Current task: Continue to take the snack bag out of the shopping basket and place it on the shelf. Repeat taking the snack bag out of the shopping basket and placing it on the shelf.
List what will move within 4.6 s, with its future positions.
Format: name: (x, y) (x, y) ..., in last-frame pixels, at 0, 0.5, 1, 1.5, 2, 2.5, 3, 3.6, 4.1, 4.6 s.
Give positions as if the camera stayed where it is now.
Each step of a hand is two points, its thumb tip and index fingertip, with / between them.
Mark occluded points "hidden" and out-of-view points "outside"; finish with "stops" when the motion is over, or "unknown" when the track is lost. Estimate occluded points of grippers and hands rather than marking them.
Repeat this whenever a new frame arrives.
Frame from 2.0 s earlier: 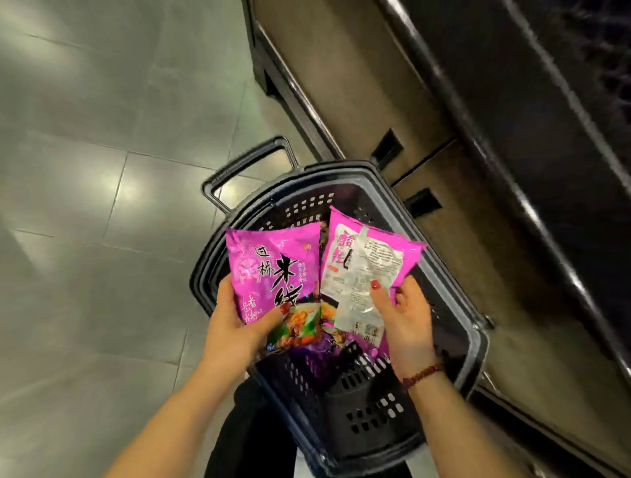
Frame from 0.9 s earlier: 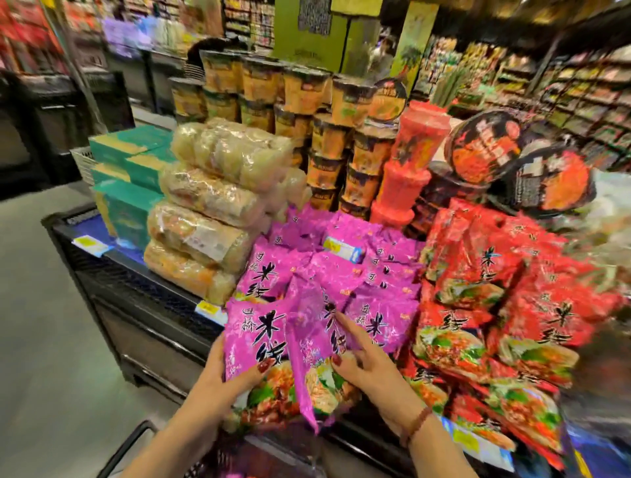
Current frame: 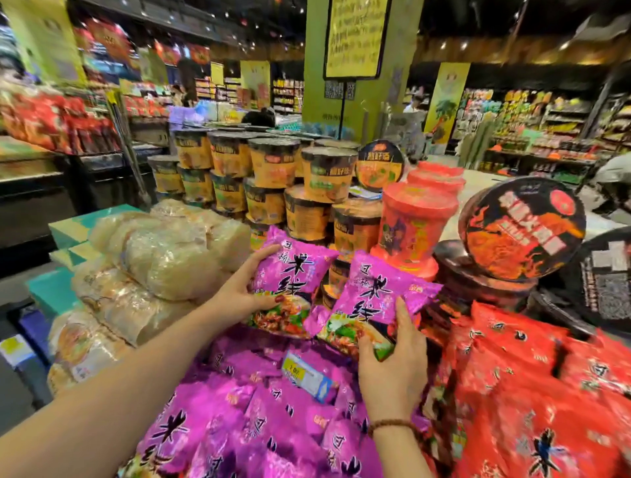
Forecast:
purple rice noodle bag: (375, 306) (349, 297) (345, 303) (347, 301) (345, 309) stops
left hand: (279, 308)/(284, 251) (286, 301)/(295, 255) (293, 321)/(305, 274) (281, 320)/(291, 282) (117, 449)/(144, 402) outside outside outside outside outside
right hand: (363, 337)/(398, 296) (337, 326)/(360, 287) (330, 339)/(343, 291) (324, 333)/(338, 300) (201, 477)/(234, 430) outside outside outside outside outside

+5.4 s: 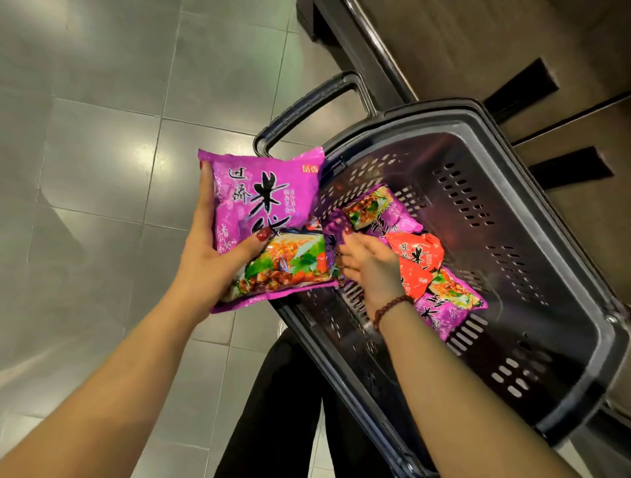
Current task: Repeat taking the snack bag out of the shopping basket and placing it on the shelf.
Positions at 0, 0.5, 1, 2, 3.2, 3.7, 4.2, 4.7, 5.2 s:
purple rice noodle bag: (337, 229) (342, 238) (347, 246) hidden hidden hidden hidden hidden hidden
left hand: (269, 235)/(206, 155) (276, 249)/(224, 175) (276, 247)/(220, 175) unknown

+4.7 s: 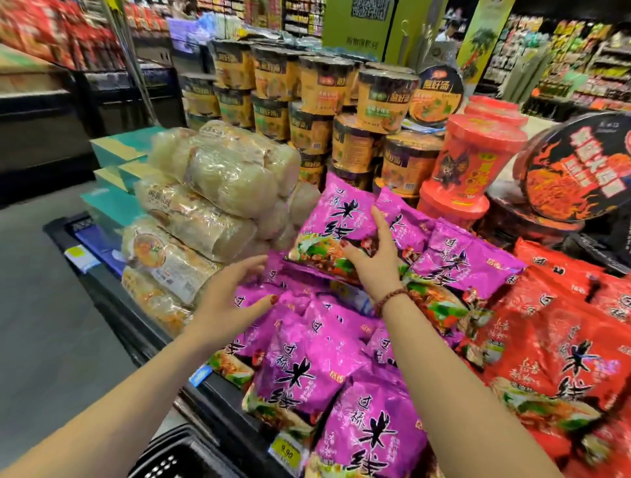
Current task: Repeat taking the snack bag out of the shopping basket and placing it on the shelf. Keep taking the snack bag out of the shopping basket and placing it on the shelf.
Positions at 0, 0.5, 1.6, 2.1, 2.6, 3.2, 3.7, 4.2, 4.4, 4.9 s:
left hand: (278, 299)/(271, 259) (264, 336)/(269, 303) outside/(86, 477) outside outside outside outside outside outside outside
right hand: (343, 245)/(369, 209) (320, 251)/(312, 211) outside/(184, 470) outside outside outside outside outside outside outside

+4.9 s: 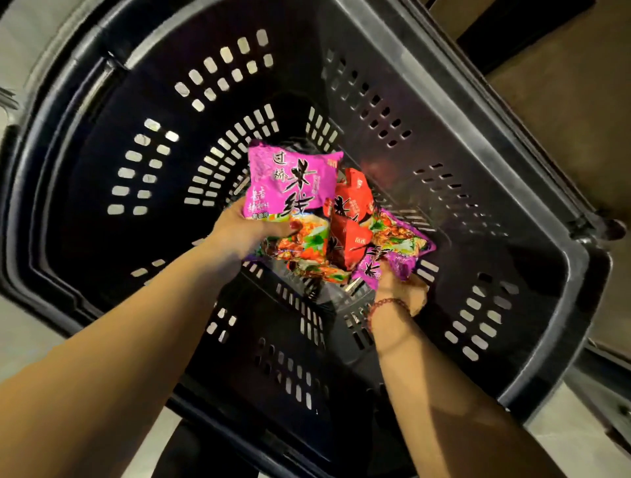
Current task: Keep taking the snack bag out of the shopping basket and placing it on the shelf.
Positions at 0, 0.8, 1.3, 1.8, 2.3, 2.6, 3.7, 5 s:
purple rice noodle bag: (291, 202) (260, 198) hidden hidden hidden hidden hidden hidden
purple rice noodle bag: (392, 248) (415, 293) hidden hidden hidden hidden hidden hidden
left hand: (296, 234)/(281, 209) (284, 282)/(254, 218) unknown
right hand: (380, 240)/(382, 266) (383, 307)/(395, 290) unknown

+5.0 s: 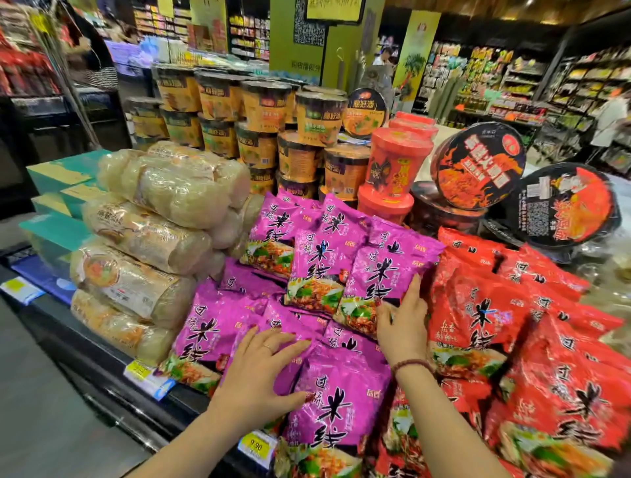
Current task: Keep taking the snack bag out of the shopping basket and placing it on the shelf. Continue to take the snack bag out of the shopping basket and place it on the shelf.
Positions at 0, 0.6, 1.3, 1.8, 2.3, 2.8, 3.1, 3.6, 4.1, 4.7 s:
left hand: (313, 400)/(312, 345) (313, 396)/(312, 346) (141, 439)/(161, 395) outside outside outside outside outside outside outside
right hand: (384, 302)/(418, 273) (357, 308)/(366, 280) (224, 457)/(248, 416) outside outside outside outside outside outside outside

